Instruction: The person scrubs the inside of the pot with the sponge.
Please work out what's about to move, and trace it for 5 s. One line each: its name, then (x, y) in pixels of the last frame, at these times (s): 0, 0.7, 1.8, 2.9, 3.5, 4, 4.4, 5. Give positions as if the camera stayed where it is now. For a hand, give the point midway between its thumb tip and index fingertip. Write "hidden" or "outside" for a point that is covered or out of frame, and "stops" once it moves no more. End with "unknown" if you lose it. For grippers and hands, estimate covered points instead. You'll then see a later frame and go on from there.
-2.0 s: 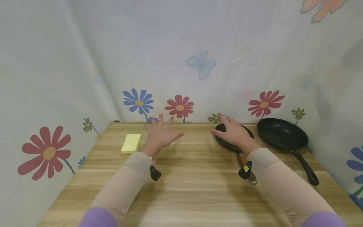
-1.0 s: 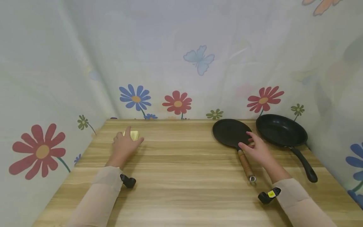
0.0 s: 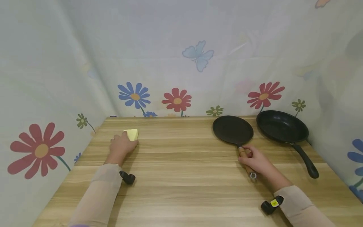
yellow sponge: (130, 136) (141, 135) (169, 127) (195, 121) (202, 123) (206, 126) (207, 126) (210, 129)
small black pan with wooden handle: (233, 131) (229, 130) (205, 131) (195, 134) stops
left hand: (129, 136) (138, 136) (164, 127) (187, 122) (197, 124) (200, 126) (201, 127) (203, 129)
right hand: (236, 152) (231, 151) (212, 150) (204, 154) stops

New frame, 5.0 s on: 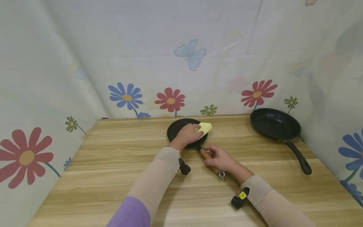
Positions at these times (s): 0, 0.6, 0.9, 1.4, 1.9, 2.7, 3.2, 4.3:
yellow sponge: (204, 129) (206, 132) (206, 134) (205, 138) (202, 140) (196, 143) (191, 144) (182, 140)
left hand: (198, 129) (200, 131) (200, 133) (199, 137) (196, 140) (190, 143) (184, 143) (176, 140)

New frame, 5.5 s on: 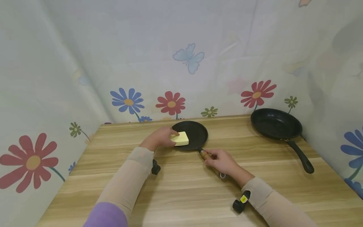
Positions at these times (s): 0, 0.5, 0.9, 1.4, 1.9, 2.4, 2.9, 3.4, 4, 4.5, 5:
yellow sponge: (180, 139) (179, 136) (178, 134) (179, 130) (180, 128) (183, 126) (190, 126) (194, 128) (196, 129) (197, 128) (192, 125)
left hand: (174, 139) (172, 136) (172, 134) (172, 130) (174, 127) (177, 126) (184, 126) (188, 128) (192, 130) (193, 129) (189, 125)

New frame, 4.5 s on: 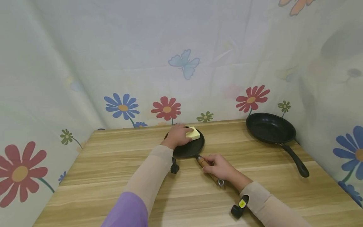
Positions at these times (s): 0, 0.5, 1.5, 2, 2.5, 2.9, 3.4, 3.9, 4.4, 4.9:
yellow sponge: (193, 133) (188, 129) (191, 132) (193, 134) (195, 135) (197, 136) (199, 137) (200, 139) (199, 141) (198, 144)
left hand: (189, 134) (185, 130) (186, 132) (188, 132) (190, 133) (192, 134) (194, 134) (195, 136) (195, 138) (193, 141)

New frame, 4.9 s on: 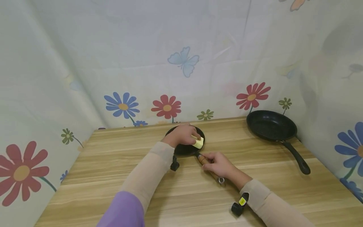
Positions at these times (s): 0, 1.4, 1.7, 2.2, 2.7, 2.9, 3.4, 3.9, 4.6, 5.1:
yellow sponge: (198, 143) (195, 141) (195, 141) (192, 144) (187, 146) (185, 147) (182, 147) (184, 145) (191, 141) (195, 139)
left hand: (193, 139) (191, 139) (190, 141) (187, 144) (182, 146) (180, 146) (176, 146) (179, 146) (187, 142) (191, 140)

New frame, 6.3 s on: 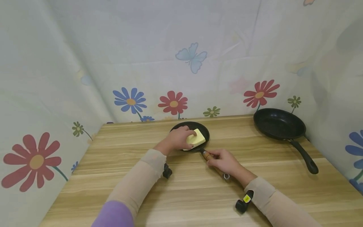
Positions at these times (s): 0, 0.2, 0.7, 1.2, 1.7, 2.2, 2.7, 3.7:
yellow sponge: (195, 139) (194, 138) (189, 136) (185, 135) (185, 134) (185, 133) (186, 130) (192, 127)
left hand: (191, 140) (190, 139) (185, 138) (181, 136) (181, 136) (181, 135) (181, 132) (186, 129)

